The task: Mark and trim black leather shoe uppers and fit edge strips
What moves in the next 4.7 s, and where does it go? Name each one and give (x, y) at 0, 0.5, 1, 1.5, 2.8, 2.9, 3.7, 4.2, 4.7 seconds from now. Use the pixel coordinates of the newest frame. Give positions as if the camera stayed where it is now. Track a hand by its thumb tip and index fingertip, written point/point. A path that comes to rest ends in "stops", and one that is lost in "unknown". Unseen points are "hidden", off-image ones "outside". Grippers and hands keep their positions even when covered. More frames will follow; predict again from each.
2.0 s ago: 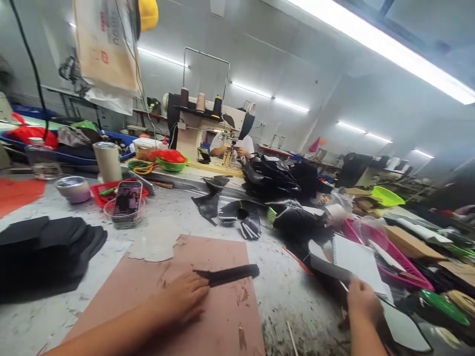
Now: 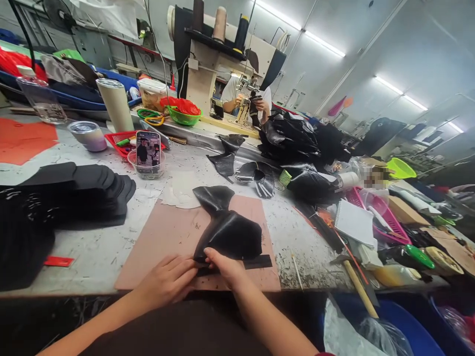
left hand: (191, 277)/(197, 271) (191, 277)/(195, 273) (199, 283)/(197, 275) (208, 288)/(209, 263) (220, 293)/(221, 260) (221, 293)/(222, 260) (223, 286)/(226, 259) (227, 280)/(233, 271) (233, 292)/(231, 282)
right hand: (209, 246)/(207, 256) (210, 255)/(210, 256) unknown

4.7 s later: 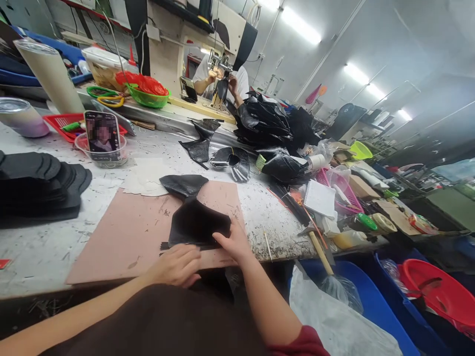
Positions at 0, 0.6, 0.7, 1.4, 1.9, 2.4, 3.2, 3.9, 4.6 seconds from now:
black zipper: (199, 246) (179, 245) (180, 245) (180, 244) (179, 246) (178, 243) (181, 242) (195, 246) (218, 243)
black leather shoe upper: (194, 211) (199, 215) (199, 214) (198, 213) (197, 214) (197, 212) (199, 211) (206, 208) (213, 208)
thin white marking pen: (268, 246) (268, 246) (268, 246) (268, 246) (268, 246) (268, 246) (268, 246) (268, 246) (287, 235)
left hand: (200, 272)/(200, 263) (195, 242)/(197, 249) (195, 242)/(196, 247) (199, 245)/(195, 245) (202, 250)/(198, 242) (202, 248)/(196, 245) (210, 251)/(206, 245) (218, 252)/(213, 250) (222, 265)/(225, 266)
right hand: (215, 232)/(215, 221) (205, 243)/(204, 235) (207, 243)/(206, 235) (206, 249)/(204, 248) (207, 249)/(205, 243) (210, 250)/(211, 253) (212, 248)/(212, 252) (226, 240)/(226, 241) (270, 232)/(269, 232)

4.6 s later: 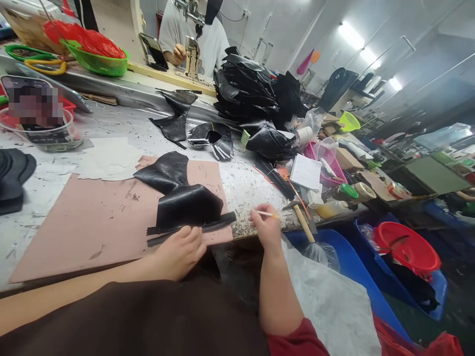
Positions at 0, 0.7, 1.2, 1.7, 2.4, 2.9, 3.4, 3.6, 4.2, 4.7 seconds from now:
black zipper: (192, 228) (191, 232) (192, 231) (191, 230) (193, 226) (184, 241) hidden hidden hidden hidden
black leather shoe upper: (182, 193) (182, 193) (182, 193) (182, 193) (177, 195) (172, 201) (165, 243) (150, 242) (166, 233) (144, 259)
thin white marking pen: (266, 214) (220, 230) (219, 231) (221, 231) (238, 222) stops
narrow black edge strip: hidden hidden hidden hidden hidden hidden (306, 210) (155, 240) outside (145, 200)
left hand: (195, 250)/(201, 251) (195, 253)/(196, 251) (194, 252)/(197, 249) (196, 252)/(198, 249) (182, 241)/(180, 239) (153, 221)/(146, 213) (125, 281)/(122, 272) (119, 261)/(120, 255) outside (127, 217)/(125, 215)
right hand: (248, 212)/(248, 213) (214, 226)/(209, 232) (214, 227)/(208, 232) (219, 228)/(214, 234) (203, 247)/(195, 243) (166, 244)/(163, 245) (282, 218)/(298, 216) (191, 234)/(182, 238) (136, 193)/(124, 195) (103, 262)/(110, 266)

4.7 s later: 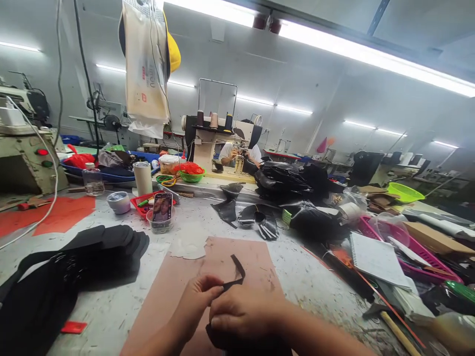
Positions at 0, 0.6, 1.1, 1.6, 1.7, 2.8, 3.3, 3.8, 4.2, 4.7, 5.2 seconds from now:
black leather shoe upper: (241, 338) outside outside outside outside outside outside outside outside outside outside
narrow black edge strip: (237, 275) (265, 291) (273, 295) (273, 294) (273, 295) (273, 295) (272, 294) (276, 296) (277, 294) (277, 296) (284, 299)
left hand: (225, 289)/(222, 286) (257, 310)/(252, 304) (268, 317)/(266, 312) (268, 317)/(268, 312) (267, 316)/(268, 312) (269, 319)/(268, 313) (270, 325)/(265, 320) (266, 330)/(262, 329) (268, 329)/(263, 332) (271, 339)/(265, 342) (268, 347)/(273, 352)
right hand: (216, 330)/(217, 338) (257, 332)/(253, 335) (271, 326)/(277, 336) (269, 327)/(275, 335) (270, 327)/(276, 335) (272, 324)/(283, 332) (272, 331)/(280, 336) (274, 339)/(285, 347) (274, 332)/(283, 343) (273, 334)/(281, 346) (281, 340)/(282, 347)

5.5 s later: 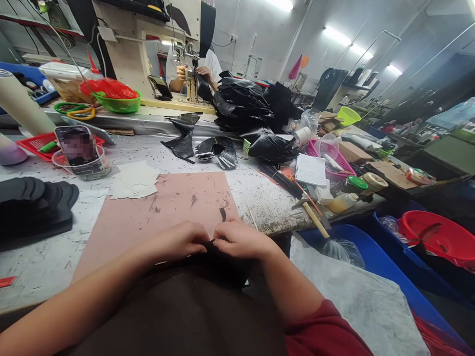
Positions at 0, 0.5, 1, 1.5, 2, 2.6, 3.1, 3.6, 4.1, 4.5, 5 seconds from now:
black leather shoe upper: (224, 266) (223, 267) (225, 260) (224, 262) (223, 254) (222, 255) (222, 255) (220, 255) (214, 254) (215, 255) (217, 259)
narrow black edge strip: (223, 216) (225, 216) (223, 210) (221, 219) (220, 227) (220, 228) (220, 229) (218, 228) (222, 218) (217, 226) (221, 217)
left hand: (205, 249)/(206, 253) (210, 248)/(207, 249) (213, 242)/(212, 244) (214, 242)/(208, 244) (214, 240)/(216, 235) (218, 235)/(215, 236) (217, 238)/(219, 236) (217, 235)/(214, 234) (216, 229)/(213, 230) (217, 232)/(217, 230) (217, 235)/(210, 238)
right hand: (216, 242)/(218, 248) (215, 240)/(217, 244) (224, 235)/(223, 240) (218, 233)/(222, 238) (229, 227)/(233, 232) (226, 230)/(231, 235) (225, 232)/(231, 235) (225, 229)/(231, 234) (224, 228)/(226, 231) (222, 231)/(229, 234) (221, 232)/(225, 235)

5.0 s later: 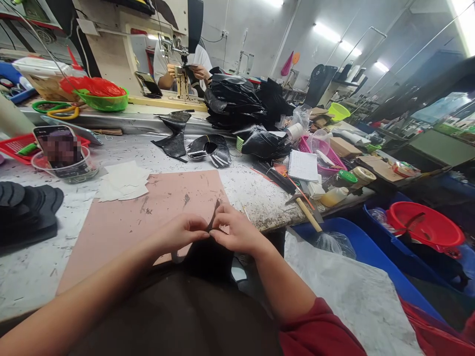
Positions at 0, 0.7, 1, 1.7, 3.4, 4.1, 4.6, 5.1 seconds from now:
black leather shoe upper: (209, 259) (208, 258) (207, 259) (211, 261) (162, 132) (154, 143) stops
left hand: (210, 235)/(203, 238) (207, 231)/(201, 235) (206, 232)/(201, 237) (207, 234)/(204, 238) (4, 249)/(32, 243) outside outside (132, 258)/(145, 251)
right hand: (213, 232)/(217, 234) (210, 229)/(211, 231) (210, 231)/(209, 235) (210, 229)/(212, 233) (149, 104)/(152, 101) (10, 278)/(18, 242) (76, 275)/(68, 263) (197, 212)/(191, 210)

